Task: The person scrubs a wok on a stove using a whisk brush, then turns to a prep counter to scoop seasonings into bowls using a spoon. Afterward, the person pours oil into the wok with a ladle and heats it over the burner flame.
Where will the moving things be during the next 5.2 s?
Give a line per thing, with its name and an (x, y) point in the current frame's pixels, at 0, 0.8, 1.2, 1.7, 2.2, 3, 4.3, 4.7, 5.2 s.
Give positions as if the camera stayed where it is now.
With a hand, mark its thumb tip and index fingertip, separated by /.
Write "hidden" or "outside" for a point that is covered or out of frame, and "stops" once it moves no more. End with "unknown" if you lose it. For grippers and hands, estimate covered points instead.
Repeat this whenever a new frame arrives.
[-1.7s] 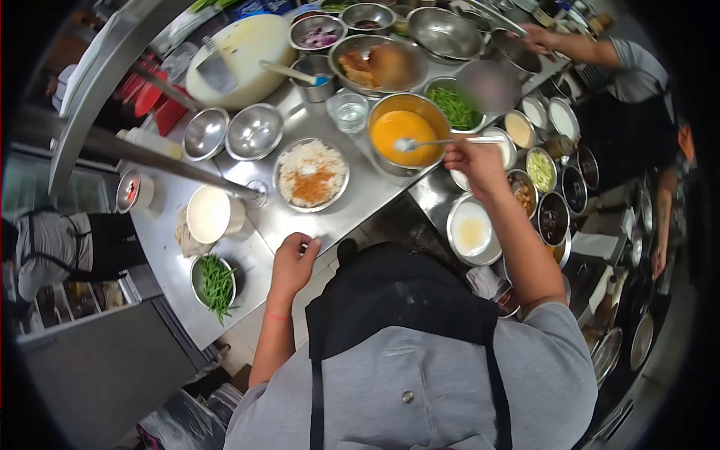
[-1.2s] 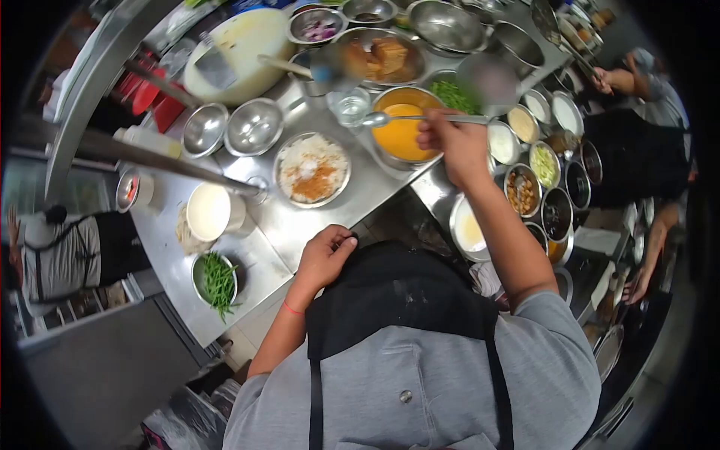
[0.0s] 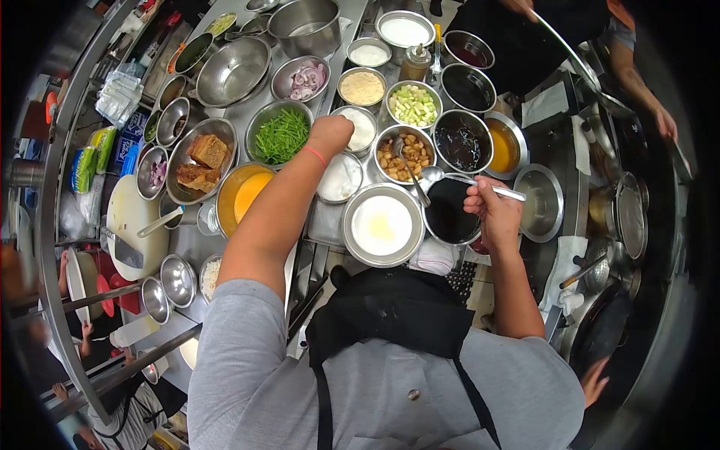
metal spoon: (461, 179) (382, 92) (395, 85) (378, 86) (380, 87) (376, 87) (211, 279) (342, 159) (344, 177)
left hand: (338, 133)/(339, 133) (333, 128)/(334, 129) (341, 131)/(342, 132) (280, 129)/(273, 111) (244, 236)/(228, 216) (217, 298)/(202, 287) (216, 326)/(202, 323) (225, 331)/(210, 328) (244, 340)/(236, 338)
right hand: (483, 180)/(477, 178) (399, 84)/(395, 88) (404, 78)/(399, 83) (378, 81)/(376, 90) (386, 79)/(383, 84) (387, 78)/(386, 82) (219, 278)/(216, 276) (366, 134)/(361, 140) (334, 182)/(338, 172)

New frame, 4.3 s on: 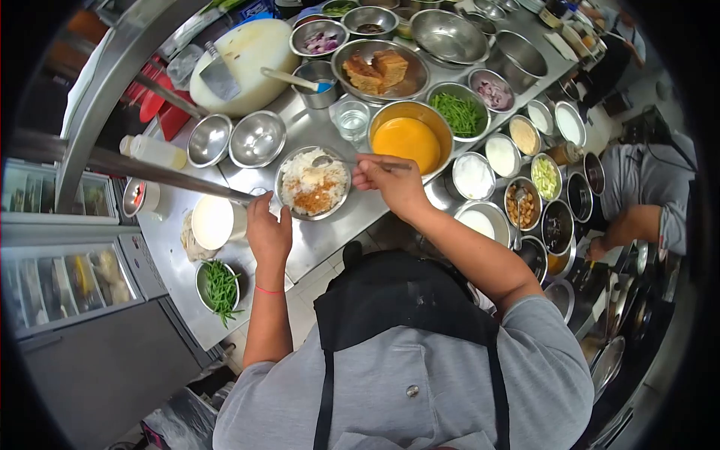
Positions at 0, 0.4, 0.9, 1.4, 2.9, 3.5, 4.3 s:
metal spoon: (351, 162) (518, 174) (491, 184) (489, 197) hidden hidden hidden
long metal ladle with wooden handle: (555, 387) (555, 387) (555, 387) (555, 387) (550, 438) (588, 411) (588, 399)
stacked pair of wire mesh strainers: (608, 366) (608, 366) (608, 366) (608, 366) (601, 372) (621, 394) (624, 387)
left hand: (285, 207)/(271, 193) (289, 218)/(274, 204) (301, 241)/(291, 233) (379, 282)/(384, 281) (609, 340)/(614, 334) (621, 370)/(624, 363) (618, 369)/(622, 362)
right hand: (362, 168)/(356, 163) (544, 175)/(535, 174) (484, 181)/(485, 177) (468, 365)/(478, 367) (525, 437)/(526, 437) (581, 424)/(579, 426) (587, 413)/(584, 411)

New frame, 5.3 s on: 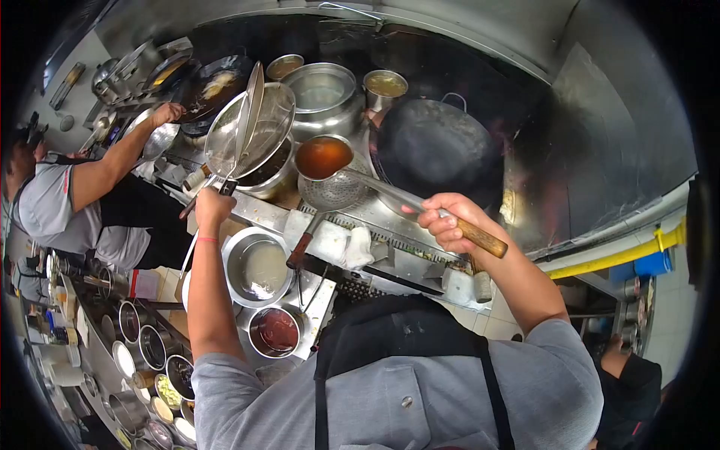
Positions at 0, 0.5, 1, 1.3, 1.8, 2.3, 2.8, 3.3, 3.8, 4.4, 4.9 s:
long metal ladle with wooden handle: (385, 188) (492, 213) (530, 192) (514, 157) (464, 154) (494, 196) (494, 173) (495, 194) (457, 198) (284, 165) (226, 173)
stacked pair of wire mesh strainers: (250, 126) (268, 142) (265, 140) (265, 140) (265, 140) (265, 140) (265, 140) (265, 140) (265, 140) (257, 122) (252, 100)
left hand: (227, 200)/(219, 200) (252, 211)/(227, 194) (316, 211)/(292, 186) (317, 238)/(295, 218) (265, 228)/(240, 206) (216, 240)/(207, 231) (264, 242)/(249, 224) (359, 249)/(343, 238) (208, 207)/(179, 197) (220, 206)/(226, 209) (199, 202)/(215, 196)
right hand: (428, 202)/(407, 210) (508, 242)/(494, 240) (530, 219)/(531, 223) (508, 172)/(512, 178) (466, 161)/(469, 165) (510, 212)/(516, 219) (502, 217)/(503, 210) (503, 235)/(501, 232) (497, 255)/(494, 251) (372, 202)/(367, 194) (283, 178)/(289, 181)

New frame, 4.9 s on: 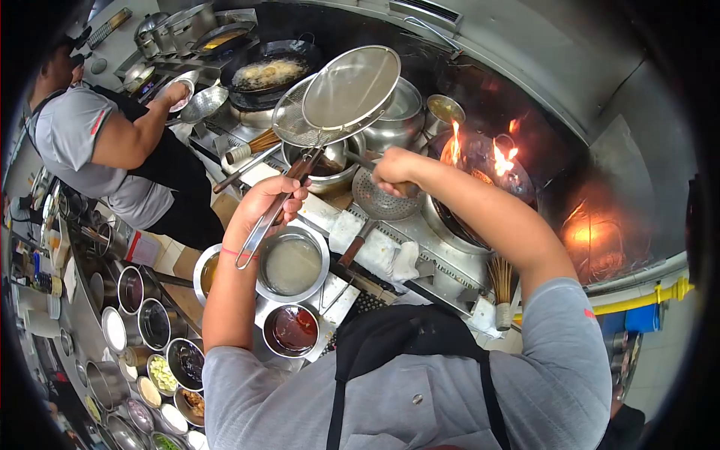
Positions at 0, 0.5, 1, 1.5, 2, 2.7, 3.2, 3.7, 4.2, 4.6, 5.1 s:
long metal ladle with wooden handle: (362, 161) (376, 175) (492, 212) (542, 252) (548, 219) (508, 169) (518, 217) (556, 259) (545, 188) (515, 179) (550, 234)
stacked pair of wire mesh strainers: (347, 91) (336, 92) (328, 104) (333, 130) stops
folded white cloth: (406, 261) (406, 261) (406, 261) (406, 261) (406, 261) (408, 254) (404, 279) (404, 299) (395, 310) (404, 318) (444, 338)
left hand: (295, 181)/(310, 180) (297, 190)/(304, 186) (316, 194)/(318, 194) (309, 203)/(330, 214) (386, 285)/(384, 284) (417, 265)/(395, 256) (410, 274)/(418, 275) (412, 299)/(422, 297) (404, 310)/(409, 305) (417, 320)/(415, 313) (442, 341)/(444, 329)
right hand: (375, 179)/(380, 185) (401, 183)/(403, 188) (525, 233)/(507, 234) (563, 276)/(553, 275) (569, 230)/(559, 233) (526, 165)/(525, 169) (543, 225)/(533, 231) (577, 269)/(564, 273) (564, 183)/(550, 191) (525, 178)/(530, 183) (557, 271)/(554, 263)

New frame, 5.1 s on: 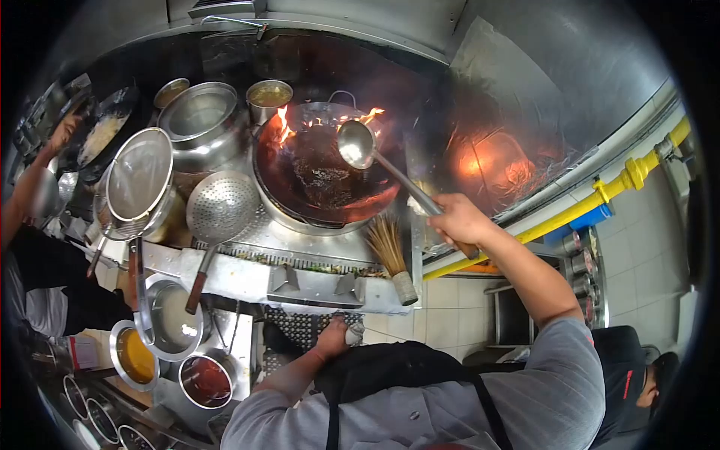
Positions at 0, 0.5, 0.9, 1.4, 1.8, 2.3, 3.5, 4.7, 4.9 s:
long metal ladle with wooden handle: (401, 179) (425, 180) (394, 188) (364, 201) (325, 147) (343, 113) (374, 190) (396, 127) (419, 152)
folded white cloth: (353, 333) (365, 332) (258, 355) (241, 361) (228, 355) (218, 346) (262, 308) (252, 305) (269, 299)
left hand: (350, 339)/(347, 326) (362, 339)/(360, 330) (265, 358)/(263, 353) (249, 362)/(246, 353) (237, 355)/(233, 346) (227, 349)/(221, 338) (259, 294)/(272, 291) (251, 299)/(259, 298) (265, 284)/(273, 285)
right hand: (430, 222)/(424, 212) (449, 217)/(448, 214) (408, 220)/(407, 216) (403, 206)/(395, 215) (350, 135)/(355, 141) (365, 88)/(370, 91) (400, 203)/(404, 207) (430, 114)/(406, 129) (456, 155)/(427, 160)

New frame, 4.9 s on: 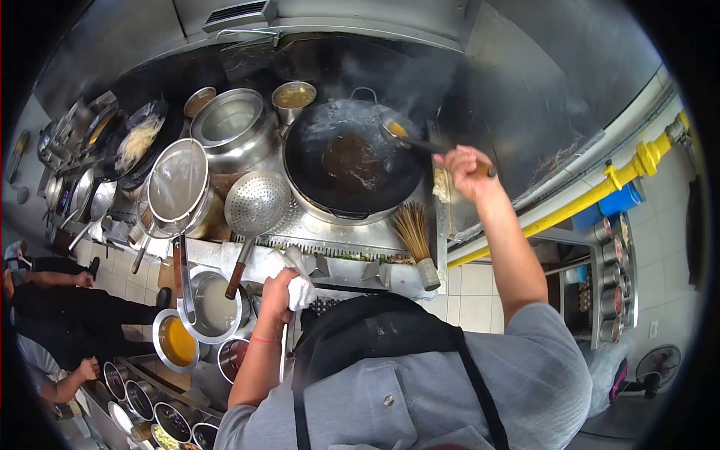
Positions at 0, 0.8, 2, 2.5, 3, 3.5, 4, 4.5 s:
long metal ladle with wooden handle: (428, 146) (418, 185) (314, 66) (204, 72) (152, 97) (135, 113) (125, 119) (119, 127)
folded white cloth: (297, 282) (339, 217) (277, 270) (209, 271) (176, 280) (161, 271) (168, 264) (154, 262)
large black wok: (353, 157) (353, 157) (309, 161) (253, 149) (229, 153) (217, 147) (218, 143) (209, 131)
left hand: (293, 270)/(301, 271) (336, 200)/(349, 207) (268, 246)/(280, 251) (197, 248)/(202, 250) (162, 256)/(165, 259) (144, 249)/(154, 254) (150, 242)/(153, 242) (137, 246)/(143, 246)
right hand: (462, 146)/(437, 152) (436, 243)/(439, 220) (373, 68)/(372, 67) (244, 57)/(238, 39) (178, 72)/(176, 62) (151, 80)/(153, 76) (138, 82)/(141, 81) (127, 91)/(129, 93)

